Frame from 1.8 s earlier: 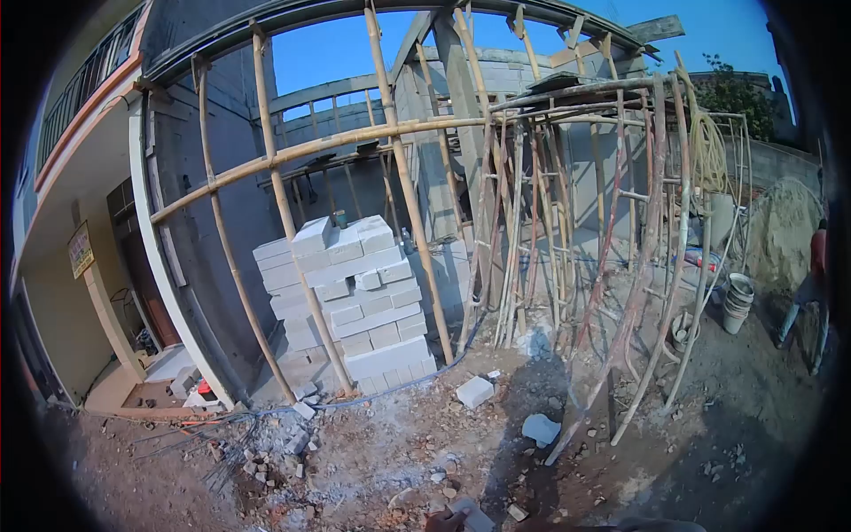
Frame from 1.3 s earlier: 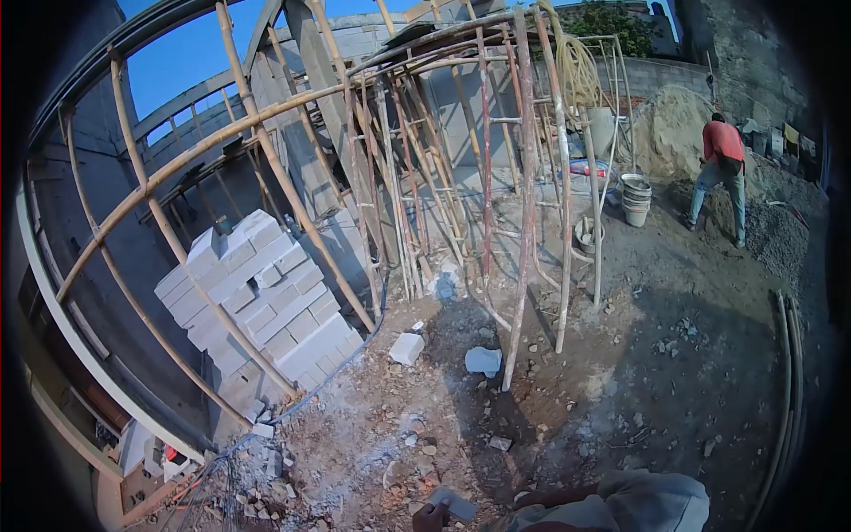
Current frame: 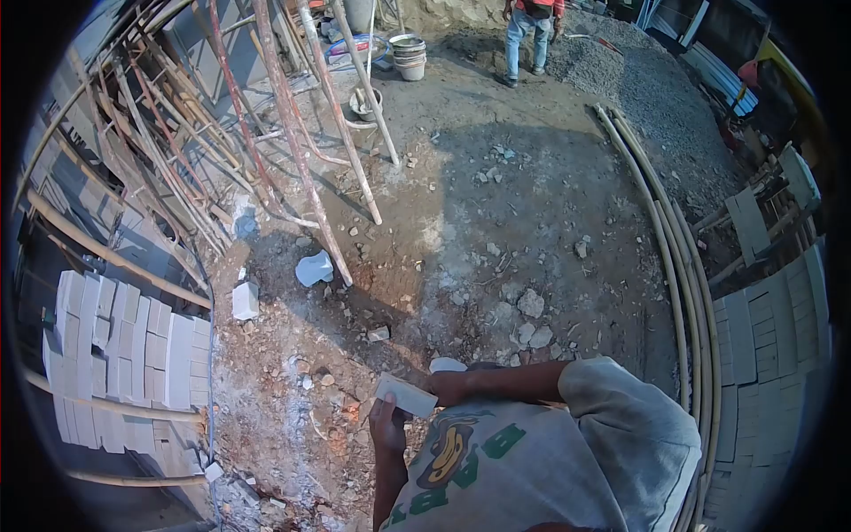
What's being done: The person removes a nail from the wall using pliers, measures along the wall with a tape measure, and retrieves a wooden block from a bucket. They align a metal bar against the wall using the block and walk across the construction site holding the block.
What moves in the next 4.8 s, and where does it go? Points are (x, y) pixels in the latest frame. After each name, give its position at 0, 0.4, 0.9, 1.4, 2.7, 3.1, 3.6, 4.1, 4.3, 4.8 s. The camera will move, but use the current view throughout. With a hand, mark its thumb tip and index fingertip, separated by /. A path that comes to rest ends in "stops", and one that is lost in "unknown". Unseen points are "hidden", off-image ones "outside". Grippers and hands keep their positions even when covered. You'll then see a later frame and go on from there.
small pale wooden block: (407, 396) (427, 354) (452, 279) (482, 228) (397, 120) (387, 106) (367, 121) (308, 136) (302, 136) (330, 169)
left hand: (387, 395)/(397, 388) (410, 347)/(419, 338) (438, 267)/(445, 266) (471, 215)/(478, 221) (384, 103)/(390, 112) (380, 100)/(383, 110) (358, 117)/(363, 124) (301, 134)/(303, 139) (296, 133)/(298, 139) (325, 168)/(326, 175)
right hand: (426, 409)/(421, 404) (440, 375)/(437, 368) (457, 307)/(457, 306) (482, 254)/(483, 249) (400, 141)/(393, 145) (388, 125)/(381, 131) (378, 149)/(368, 156) (321, 19)/(316, 26) (319, 19)/(312, 25) (322, 163)/(322, 171)

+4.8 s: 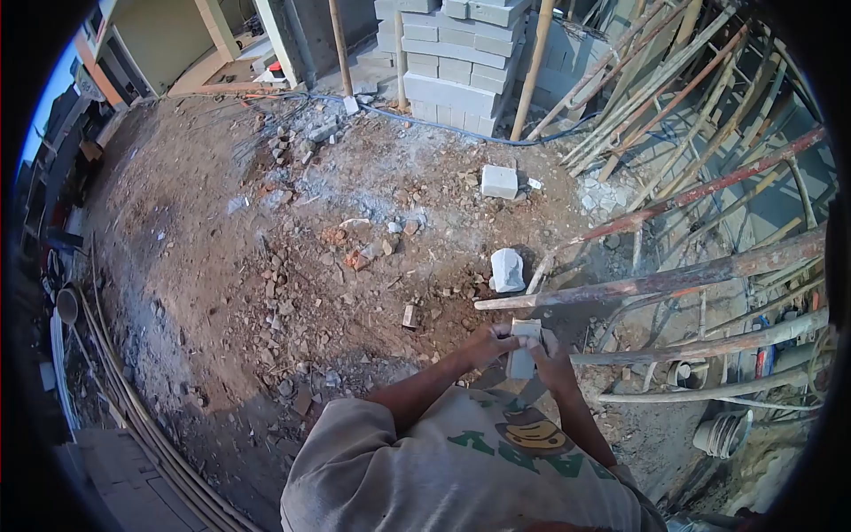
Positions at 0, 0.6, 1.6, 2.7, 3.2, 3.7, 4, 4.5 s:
small pale wooden block: (524, 348) (439, 295) (346, 153) (380, 118) (373, 108) (373, 114) (390, 125) (387, 183)
left hand: (525, 343)/(524, 339) (436, 285)/(445, 288) (342, 147)/(348, 150) (376, 113)/(386, 120) (370, 103)/(380, 108) (371, 112)/(381, 115) (387, 124)/(396, 128) (384, 182)/(391, 190)
right hand: (532, 341)/(530, 335) (458, 281)/(448, 290) (369, 146)/(368, 153) (390, 118)/(396, 118) (380, 116)/(383, 116) (381, 121)/(382, 124) (395, 142)/(394, 147) (383, 196)/(384, 198)

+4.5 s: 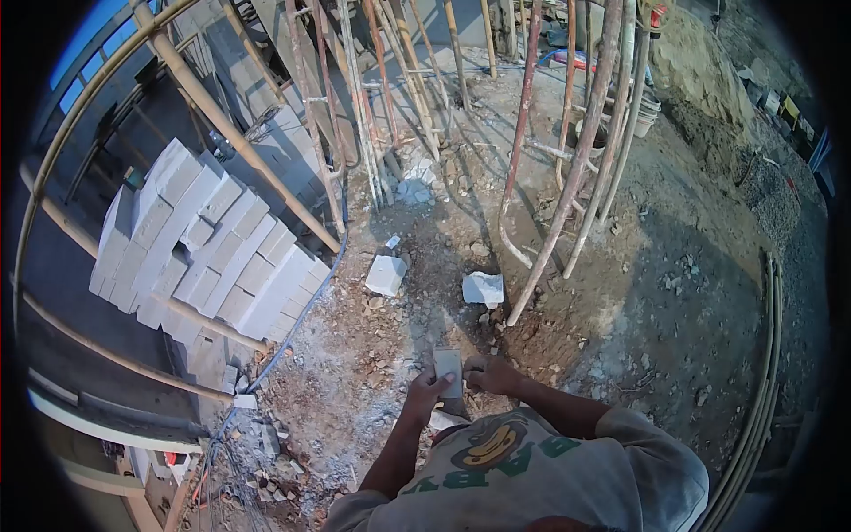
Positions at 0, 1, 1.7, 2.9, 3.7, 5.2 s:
small pale wooden block: (448, 372) (665, 310) (716, 228) (739, 189) (759, 183) (761, 182)
left hand: (452, 374)/(454, 369) (671, 314)/(665, 314) (719, 229)/(710, 229) (743, 184)/(739, 186) (762, 182)/(757, 183) (765, 181)/(758, 181)
right hand: (469, 377)/(466, 377) (672, 320)/(668, 321) (719, 235)/(714, 233) (742, 189)/(741, 191) (763, 186)/(763, 187) (764, 182)/(763, 184)

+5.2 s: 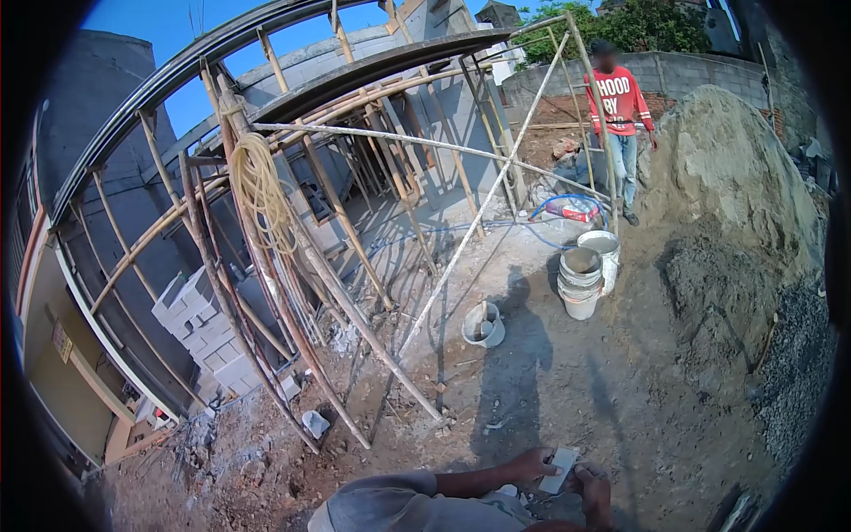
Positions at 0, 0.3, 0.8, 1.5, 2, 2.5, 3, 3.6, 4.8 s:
small pale wooden block: (558, 469) (557, 470) (561, 477) (559, 476) (516, 468) (422, 439) (317, 444) (247, 438) (217, 378)
left hand: (561, 472)/(561, 462) (556, 473)/(554, 464) (560, 480)/(561, 469) (560, 479)/(560, 468) (516, 469)/(520, 459) (418, 441)/(425, 436) (316, 442)/(321, 445) (245, 436)/(250, 438) (215, 375)/(219, 379)
right hand: (580, 470)/(573, 472) (576, 468)/(569, 471) (581, 475)/(574, 478) (578, 476)/(572, 482) (534, 462)/(529, 467) (435, 435)/(432, 440) (354, 456)/(360, 458) (288, 442)/(295, 445) (245, 385)/(250, 388)

